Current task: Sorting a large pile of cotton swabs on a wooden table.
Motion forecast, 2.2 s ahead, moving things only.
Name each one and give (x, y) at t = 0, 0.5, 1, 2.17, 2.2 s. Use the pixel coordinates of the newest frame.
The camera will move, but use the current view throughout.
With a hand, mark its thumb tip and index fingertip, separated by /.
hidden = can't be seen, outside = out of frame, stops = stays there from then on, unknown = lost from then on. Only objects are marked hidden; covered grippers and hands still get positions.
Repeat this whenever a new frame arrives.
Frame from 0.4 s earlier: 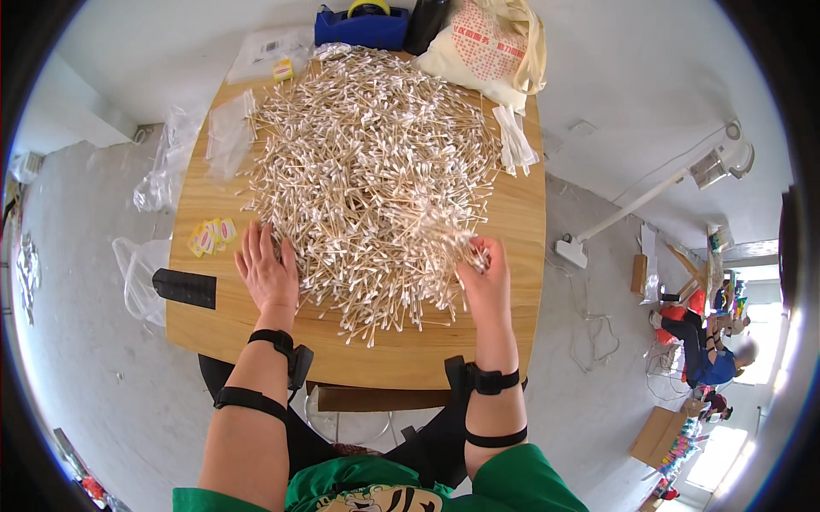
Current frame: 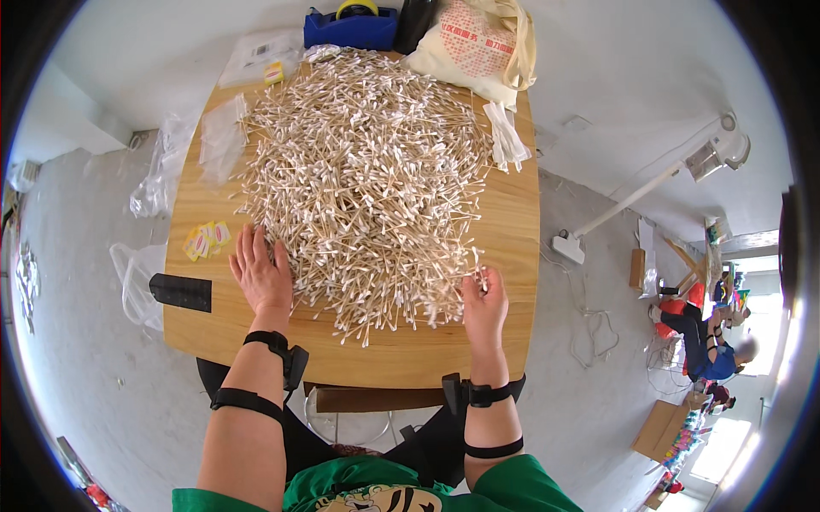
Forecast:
left hand: (277, 243)/(257, 228) (276, 242)/(256, 227) (273, 245)/(258, 230) (376, 200)/(372, 195) (376, 200)/(373, 194)
right hand: (467, 279)/(474, 269) (471, 293)/(481, 280) (513, 260)/(537, 252) (491, 257)/(516, 248) (492, 257)/(517, 248)

